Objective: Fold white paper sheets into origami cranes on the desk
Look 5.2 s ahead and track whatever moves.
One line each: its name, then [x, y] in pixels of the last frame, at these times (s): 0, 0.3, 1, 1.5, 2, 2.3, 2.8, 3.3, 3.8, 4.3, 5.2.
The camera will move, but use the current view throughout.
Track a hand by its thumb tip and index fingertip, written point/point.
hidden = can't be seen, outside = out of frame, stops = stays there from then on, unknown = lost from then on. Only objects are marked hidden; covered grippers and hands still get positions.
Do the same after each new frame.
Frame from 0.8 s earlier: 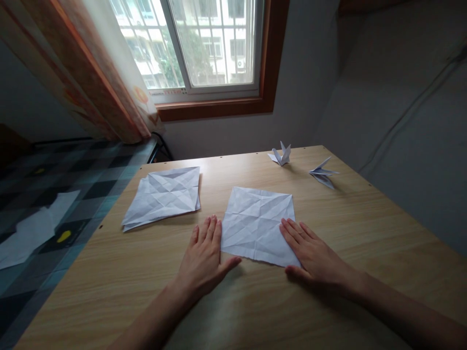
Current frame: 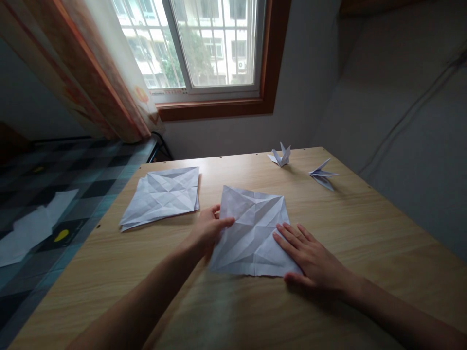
creased white paper sheet: [252, 230] [203, 186] [167, 191] stops
white paper origami crane: [321, 175] [321, 175] [321, 175] [321, 175] [279, 191] [244, 204] [245, 208] [251, 207] [250, 204] [248, 202] [248, 213]
left hand: [237, 217]/[232, 208] [186, 181]/[183, 177] [175, 214]/[177, 210] [222, 204]/[220, 208] [241, 213]/[239, 201] [246, 220]/[245, 197] [248, 217]/[247, 214] [257, 228]/[250, 226] [251, 224]/[247, 218] [248, 217]/[240, 208] [248, 219]/[240, 215]
right hand: [283, 277]/[272, 236] [283, 272]/[274, 234] [286, 264]/[276, 235] unknown

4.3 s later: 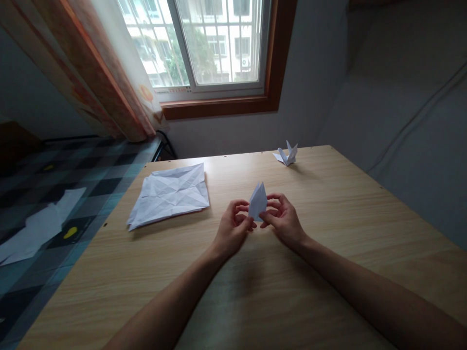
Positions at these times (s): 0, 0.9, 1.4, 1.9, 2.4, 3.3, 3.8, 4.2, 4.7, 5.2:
white paper origami crane: [258, 202] [257, 214] [254, 214] [259, 211] [256, 219] stops
left hand: [255, 217]/[247, 208] [255, 219]/[247, 215] [257, 219]/[251, 215] [256, 217]/[257, 220] [255, 217]/[251, 215] [251, 213]/[249, 208] [255, 217]/[239, 212] [254, 216]/[238, 208] stops
right hand: [259, 213]/[268, 199] [258, 218]/[265, 208] [261, 217]/[262, 218] [264, 210]/[269, 207] [258, 216]/[265, 220] [261, 218]/[260, 212] [256, 224]/[259, 207] [260, 221]/[260, 208] [264, 221]/[258, 222] [264, 214]/[265, 206]

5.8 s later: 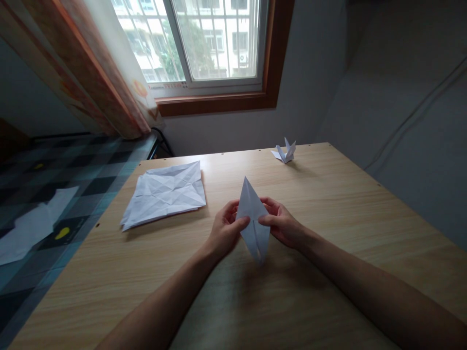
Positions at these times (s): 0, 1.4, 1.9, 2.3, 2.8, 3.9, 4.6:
white paper origami crane: [252, 217] [253, 216] [256, 221] [260, 227] [252, 220] [248, 207] [247, 208]
left hand: [250, 219]/[247, 204] [249, 216]/[241, 213] [253, 218]/[244, 214] [258, 223]/[247, 219] [248, 212]/[238, 211] [249, 216]/[239, 201] [243, 210]/[233, 195]
right hand: [259, 221]/[254, 203] [259, 213]/[264, 212] [260, 224]/[258, 199] [260, 227]/[256, 213] [256, 216]/[260, 205] [258, 212]/[262, 199] [255, 212]/[254, 210]

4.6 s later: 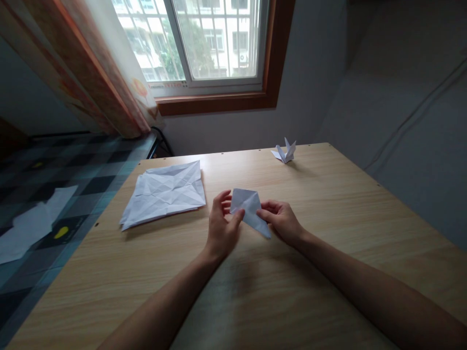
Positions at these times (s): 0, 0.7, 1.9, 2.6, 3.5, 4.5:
white paper origami crane: [247, 208] [254, 209] [257, 205] [268, 205] [253, 178] [254, 203]
left hand: [243, 210]/[233, 194] [237, 205]/[239, 211] [242, 218]/[250, 214] [246, 227]/[244, 230] [238, 208]/[229, 193] [243, 222]/[237, 204]
right hand: [256, 212]/[254, 210] [266, 204]/[273, 213] [272, 211]/[271, 196] [288, 195]/[288, 184] [286, 188]/[279, 182] [247, 214]/[245, 191]

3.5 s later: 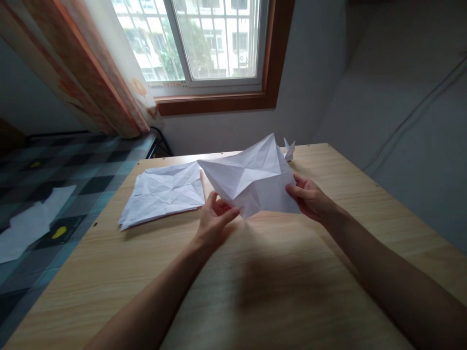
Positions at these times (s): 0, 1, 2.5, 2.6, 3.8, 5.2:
white paper origami crane: [252, 178] [252, 203] [155, 150] [160, 161] [157, 188] [157, 188]
white paper origami crane: [289, 151] [289, 151] [285, 154] [284, 154] [276, 170] [248, 202]
left hand: [237, 208]/[227, 193] [242, 222]/[236, 204] [150, 186]/[161, 160] [155, 192]/[170, 171] [219, 193]/[213, 189] [259, 219]/[254, 211]
right hand: [284, 188]/[277, 182] [246, 214]/[244, 191] [278, 162]/[294, 149] [277, 163]/[295, 146] [274, 176]/[280, 169] [251, 229]/[256, 215]

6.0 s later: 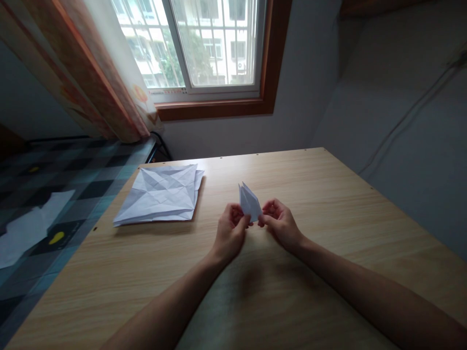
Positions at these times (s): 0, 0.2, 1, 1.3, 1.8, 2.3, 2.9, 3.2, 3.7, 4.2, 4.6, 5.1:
white paper origami crane: [250, 203] [250, 202] [256, 216] [255, 217] [244, 206] [227, 202] [256, 209] [261, 212] [256, 220] [257, 226] [245, 213] [246, 217]
left hand: [252, 214]/[244, 212] [251, 215]/[240, 206] [255, 221]/[250, 220] [251, 220]/[250, 209] [248, 213]/[248, 215] [227, 200]/[227, 207] [252, 214]/[253, 207] [256, 217]/[264, 213] [256, 218]/[253, 220] [255, 221]/[246, 218] [246, 212]/[239, 210] [244, 213]/[239, 207]
right hand: [258, 217]/[265, 212] [260, 213]/[264, 205] [260, 213]/[262, 210] [266, 212]/[255, 209] [252, 226]/[250, 221] [248, 232]/[253, 235] [258, 218]/[260, 224] [257, 219]/[255, 216] [254, 224]/[254, 219] [258, 215]/[267, 210] [253, 226]/[261, 219] [253, 225]/[259, 210]

